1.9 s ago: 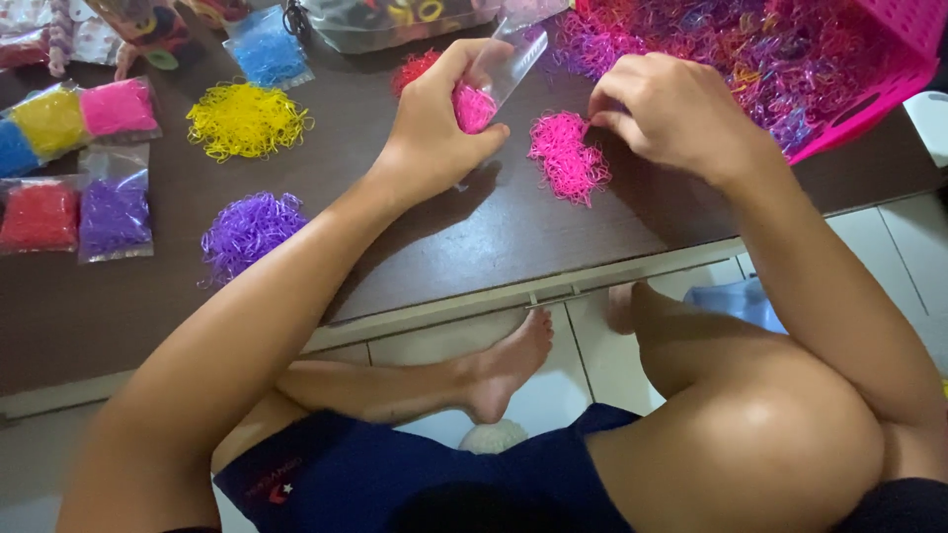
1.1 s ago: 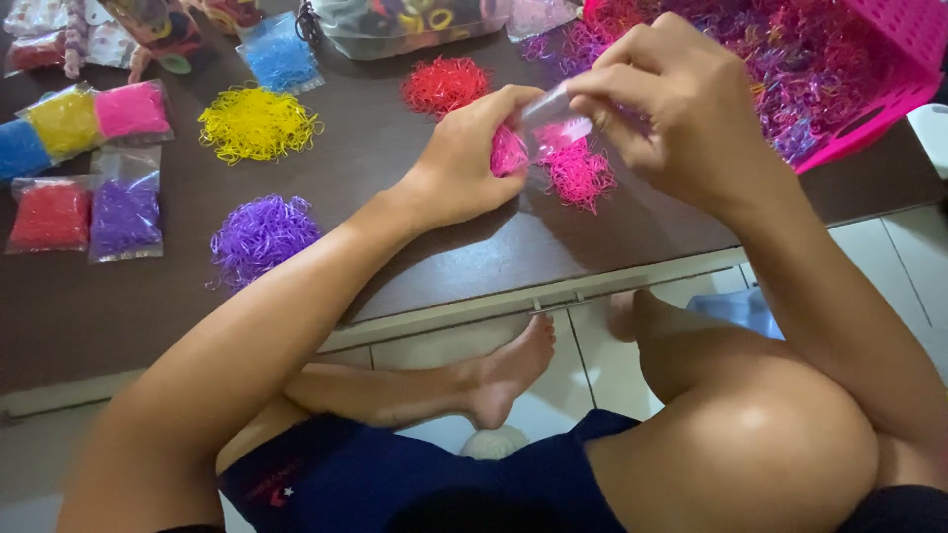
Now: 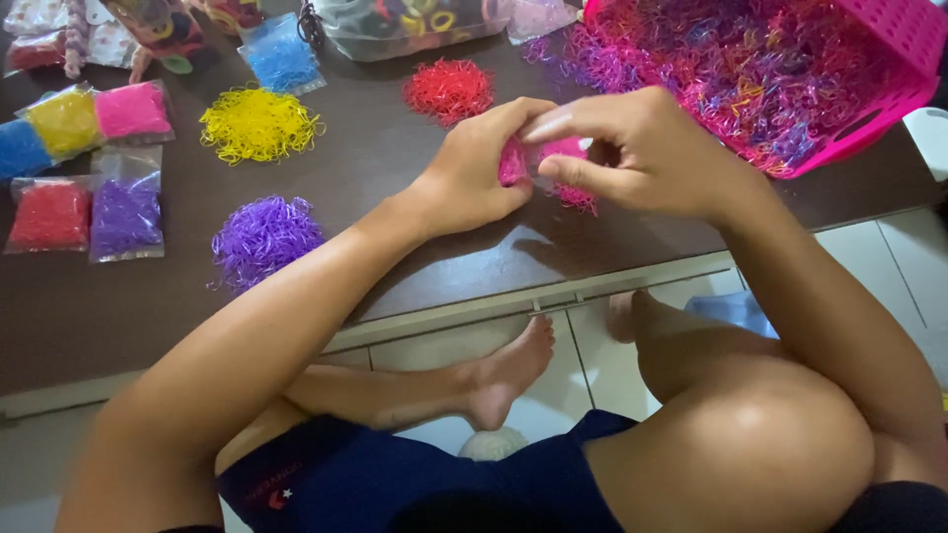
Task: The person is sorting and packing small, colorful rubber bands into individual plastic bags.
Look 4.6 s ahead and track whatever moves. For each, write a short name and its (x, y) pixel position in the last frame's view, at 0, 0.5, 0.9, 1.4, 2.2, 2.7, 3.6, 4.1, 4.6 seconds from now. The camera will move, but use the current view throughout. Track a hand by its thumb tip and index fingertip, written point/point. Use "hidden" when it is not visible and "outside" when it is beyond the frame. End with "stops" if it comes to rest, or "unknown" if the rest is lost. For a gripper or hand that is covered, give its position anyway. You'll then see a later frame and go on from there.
clear plastic bag of pink rubber bands: (530, 157) (538, 163) (533, 165) (520, 118) (454, 54) (464, 62) (527, 141) (528, 145) (535, 157)
left hand: (522, 182)/(550, 116) (529, 194)/(565, 125) (519, 189)/(561, 125) (510, 155)/(536, 79) (488, 88)/(475, 26) (492, 97)/(488, 12) (515, 174)/(546, 98) (514, 180)/(548, 99) (521, 191)/(555, 114)
right hand: (553, 178)/(533, 146) (547, 200)/(530, 160) (555, 192)/(532, 167) (621, 70)/(589, 54) (627, 155)/(613, 148) (626, 161)/(624, 154) (578, 118)/(579, 111) (599, 156)/(581, 136) (559, 196)/(535, 157)

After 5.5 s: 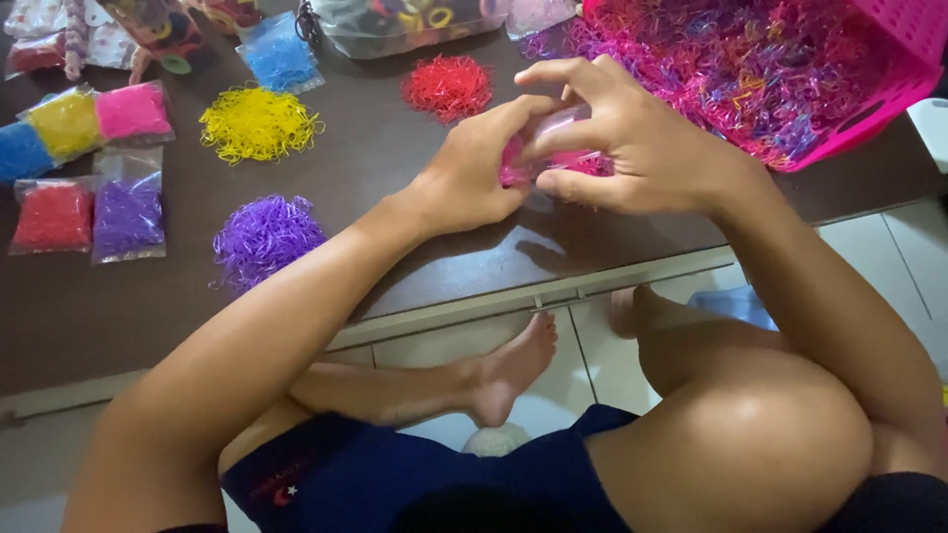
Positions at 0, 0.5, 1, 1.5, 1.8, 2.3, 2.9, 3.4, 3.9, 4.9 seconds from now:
clear plastic bag of pink rubber bands: (533, 151) (500, 90) (452, 53) (461, 57) (473, 69) (510, 110) (522, 130) (528, 144) (527, 152) (509, 107)
pinch of pink rubber bands: hidden hidden hidden hidden (587, 122) (598, 65) (564, 97) hidden hidden hidden
left hand: (522, 183)/(550, 110) (492, 130)/(517, 45) (478, 85)/(465, 12) (478, 90)/(471, 7) (482, 108)/(494, 19) (498, 146)/(522, 63) (510, 165)/(536, 82) (516, 179)/(548, 99) (514, 189)/(560, 100) (552, 169)/(530, 36)
right hand: (552, 184)/(527, 168) (634, 61)/(597, 39) (588, 133)/(589, 117) (594, 124)/(602, 111) (593, 120)/(600, 109) (612, 68)/(615, 58) (575, 103)/(584, 91) (559, 115)/(562, 101) (544, 173)/(535, 141) (553, 99)/(548, 105)

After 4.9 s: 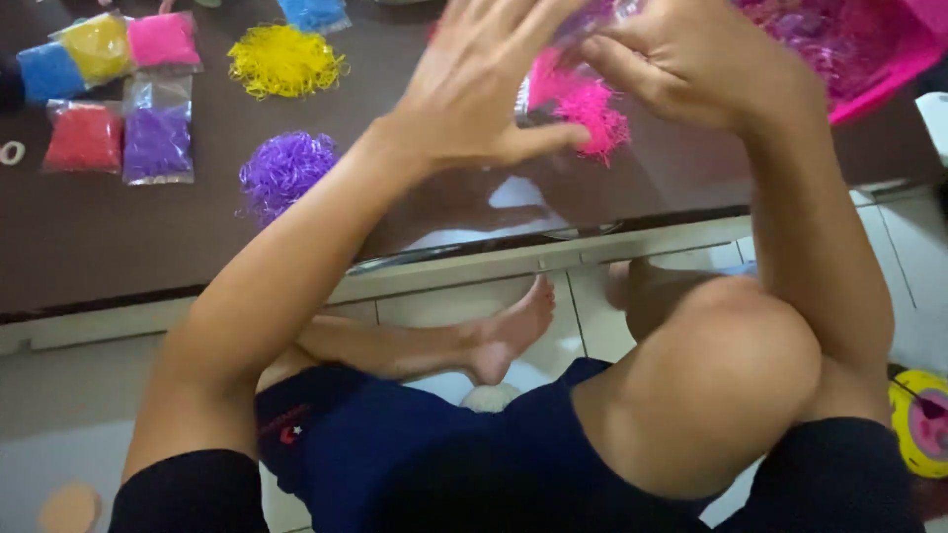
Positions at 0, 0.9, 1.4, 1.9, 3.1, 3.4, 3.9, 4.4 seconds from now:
clear plastic bag of pink rubber bands: (551, 71) (543, 73) (513, 89) (476, 108) (468, 77) (474, 95) (492, 128) (515, 109)
right hand: (597, 64)/(589, 73) (578, 33)/(552, 65) unknown

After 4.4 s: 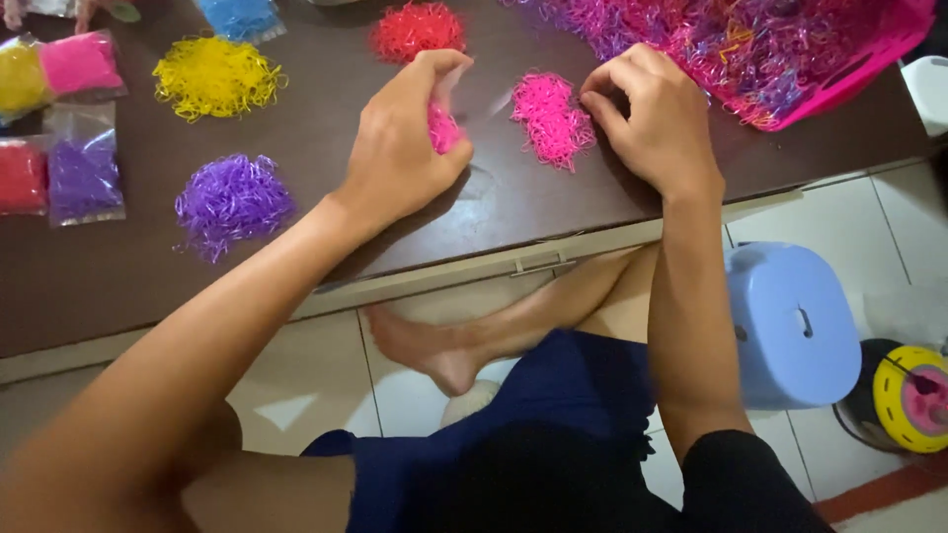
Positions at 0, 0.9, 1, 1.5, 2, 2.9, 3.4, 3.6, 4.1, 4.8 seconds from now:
clear plastic bag of pink rubber bands: (464, 116) (470, 119) (469, 120) (468, 120) (471, 119) (463, 117) (449, 100) (449, 101) (478, 91) (458, 45)
pinch of pink rubber bands: hidden hidden hidden hidden hidden hidden hidden (575, 148) (583, 128) (527, 15)
left hand: (452, 138)/(462, 63) (455, 143)/(466, 73) (455, 142)/(464, 74) (455, 143)/(465, 74) (458, 141)/(463, 76) (468, 138)/(468, 78) (462, 135)/(453, 68) (461, 137)/(453, 68) (474, 135)/(471, 81) (465, 77)/(448, 23)
right hand: (590, 100)/(593, 94) (591, 118)/(590, 116) (588, 117)/(591, 113) (597, 136)/(593, 118) (590, 117)/(595, 118) (595, 98)/(575, 91) (585, 167)/(590, 137) (582, 151)/(585, 145) (600, 130)/(600, 128) (571, 8)/(546, 4)

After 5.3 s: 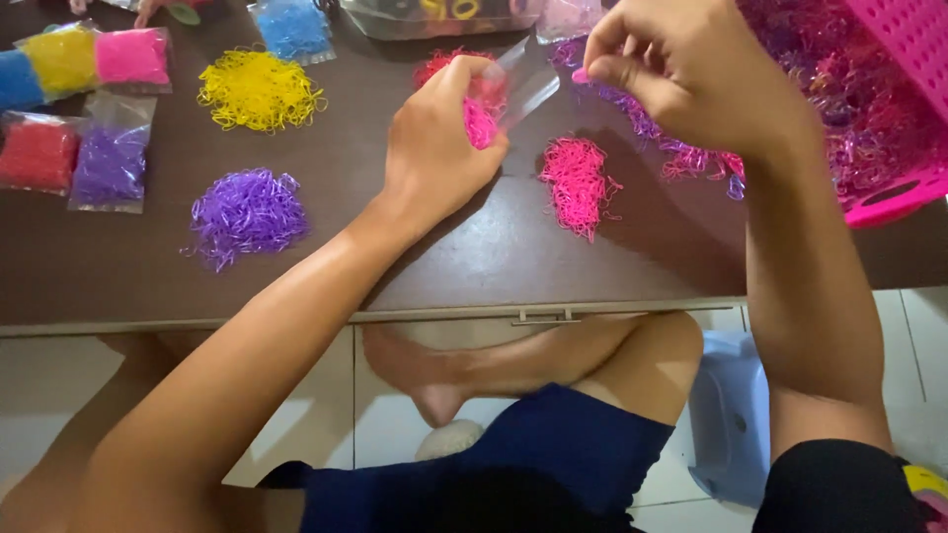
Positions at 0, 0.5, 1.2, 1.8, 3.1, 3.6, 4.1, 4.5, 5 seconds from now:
clear plastic bag of pink rubber bands: (501, 101) (501, 103) (503, 125) (532, 69) (530, 78) (531, 76) (536, 70) (530, 69) (522, 66)
left hand: (492, 132)/(488, 74) (490, 148)/(508, 75) (489, 170)/(532, 112) (520, 113)/(537, 85) (503, 83)/(512, 43) (515, 105)/(521, 72) (514, 104)/(522, 69) (512, 101)/(520, 64) (504, 98)/(514, 64)
right hand: (599, 71)/(590, 66) (594, 92)/(552, 65) (520, 152)/(512, 158) (581, 25)/(554, 45) (572, 37)/(539, 70) (558, 57)/(513, 54) (575, 42)/(549, 66) (578, 39)/(550, 66) (564, 66)/(542, 87)

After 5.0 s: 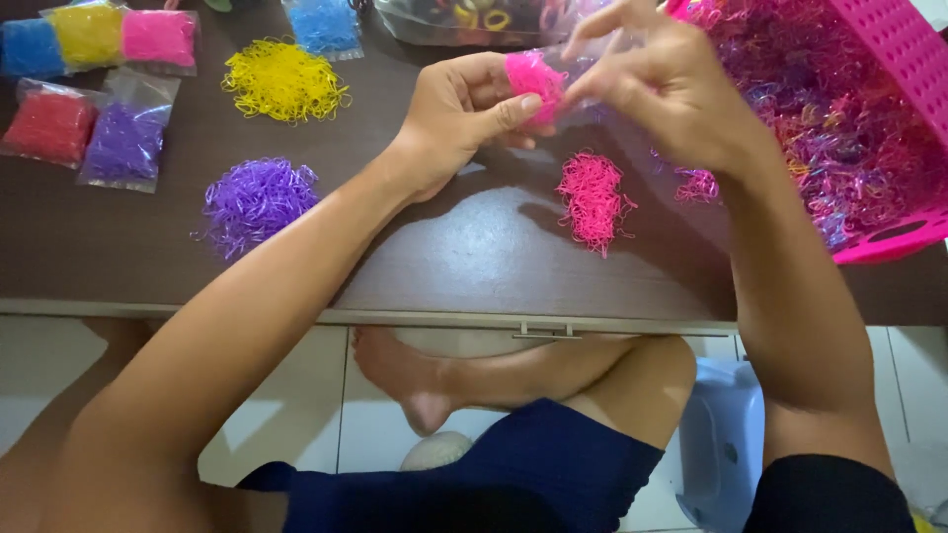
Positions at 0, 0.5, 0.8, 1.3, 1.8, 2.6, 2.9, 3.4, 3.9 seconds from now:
clear plastic bag of pink rubber bands: (554, 81) (554, 83) (554, 86) (558, 90) (516, 25) (500, 20) (512, 32) (544, 55) (544, 73)
left hand: (533, 111)/(545, 79) (534, 111)/(547, 78) (535, 110)/(545, 82) (537, 114)/(550, 81) (497, 48)/(507, 16) (461, 18)/outside (499, 56)/(502, 20) (518, 87)/(524, 44) (524, 99)/(528, 59)
right hand: (596, 85)/(570, 104) (594, 83)/(571, 94) (600, 82)/(570, 93) (595, 91)/(555, 68) (643, 93)/(604, 84) (601, 166)/(586, 147) (612, 149)/(599, 139) (633, 15)/(637, 14) (588, 84)/(566, 64)

